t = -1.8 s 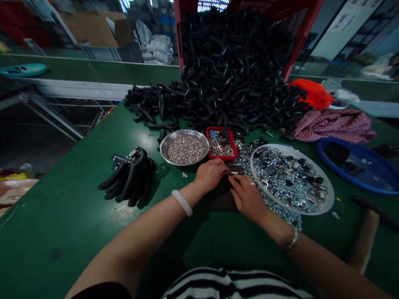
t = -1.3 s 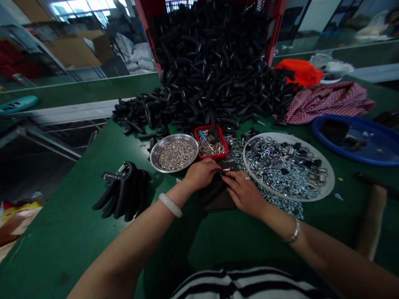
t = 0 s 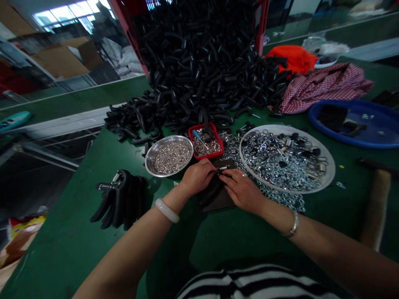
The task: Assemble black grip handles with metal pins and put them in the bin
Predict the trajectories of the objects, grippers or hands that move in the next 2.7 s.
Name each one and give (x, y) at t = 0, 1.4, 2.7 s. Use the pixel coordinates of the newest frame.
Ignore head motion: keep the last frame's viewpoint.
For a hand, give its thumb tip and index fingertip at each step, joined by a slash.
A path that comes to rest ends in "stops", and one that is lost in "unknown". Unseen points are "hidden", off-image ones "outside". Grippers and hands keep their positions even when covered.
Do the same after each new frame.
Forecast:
wooden-handled hammer: (378, 201) (386, 204) (279, 157)
black hand gripper with spring: (211, 187) (220, 179) (217, 179)
left hand: (214, 172)/(216, 171) (220, 195)/(219, 175) (214, 192)/(215, 170)
right hand: (227, 185)/(218, 177) (374, 212)/(373, 186) (318, 210)/(312, 180)

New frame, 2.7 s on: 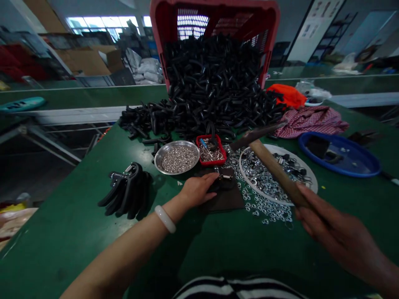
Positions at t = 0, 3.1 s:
stack of black hand grippers: (127, 190) (131, 210)
left hand: (215, 194)/(217, 174) (143, 233)/(140, 205)
right hand: (299, 209)/(295, 183) (127, 242)/(130, 183)

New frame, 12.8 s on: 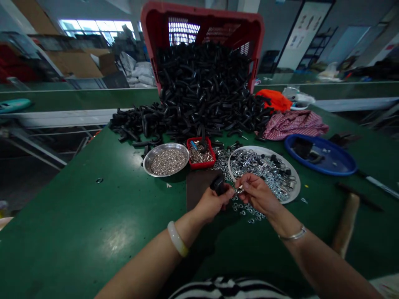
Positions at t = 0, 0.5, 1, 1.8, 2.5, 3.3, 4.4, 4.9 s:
black grip handle: (218, 187) (233, 187) (243, 174) (235, 175) (229, 181) (233, 194) (222, 201) (223, 202)
small metal spring: (239, 190) (250, 191) (328, 163) (255, 177) (249, 178) (241, 178) (227, 181) (227, 182)
left hand: (237, 191)/(232, 192) (252, 194)/(246, 194) (246, 181)/(246, 178) (252, 179)/(250, 179) (245, 184)/(240, 184) (240, 190)/(239, 190) (227, 184)/(232, 189) (228, 185)/(230, 191)
right hand: (242, 185)/(242, 185) (250, 193)/(248, 197) (323, 151)/(328, 159) (261, 175)/(258, 172) (250, 179)/(248, 174) (243, 178)/(237, 173) (286, 187)/(284, 187) (272, 181)/(270, 179)

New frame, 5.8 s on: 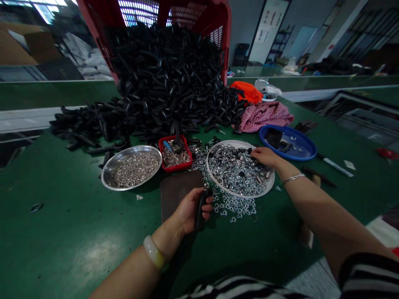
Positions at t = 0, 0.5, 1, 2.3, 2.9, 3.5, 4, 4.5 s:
black grip handle: (201, 208) (200, 208) (202, 208) (203, 206) (201, 206) (195, 203) (185, 200) (187, 200)
small metal spring: (206, 185) (206, 186) hidden (204, 185) (198, 184) (197, 181) (189, 181) (182, 178)
metal screw pin with black knob: hidden hidden hidden hidden (252, 160) (208, 187) (188, 199) (193, 188)
left hand: (205, 189)/(208, 195) (205, 189)/(208, 195) (205, 189)/(208, 195) (207, 186)/(211, 194) (203, 180)/(208, 187) (196, 179)/(204, 189) (169, 187)/(193, 200) (189, 185)/(191, 190)
right hand: (251, 156)/(250, 159) (253, 167)/(251, 159) (255, 169)/(251, 167) (212, 194)/(211, 186) (251, 162)/(250, 158) (214, 189)/(210, 181) (193, 220)/(185, 210) (196, 190)/(196, 187)

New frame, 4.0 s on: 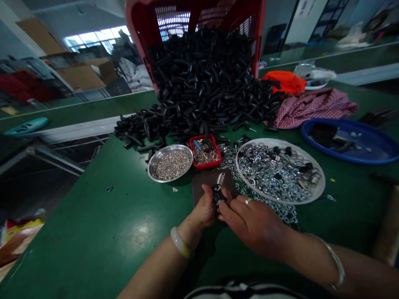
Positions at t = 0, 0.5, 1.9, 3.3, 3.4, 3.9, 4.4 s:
small metal spring: (221, 179) (214, 176) (210, 183) (228, 191) stops
metal screw pin with black knob: (221, 196) (224, 186) (222, 190) stops
left hand: (203, 183)/(224, 197) (221, 183)/(222, 188) (218, 181)/(217, 192) (219, 202)/(216, 179) stops
right hand: (227, 217)/(218, 206) (228, 189)/(227, 185) (223, 187)/(228, 196) (274, 176)/(269, 173) (265, 176)/(260, 173) (270, 164)/(271, 163) (261, 171)/(257, 171)

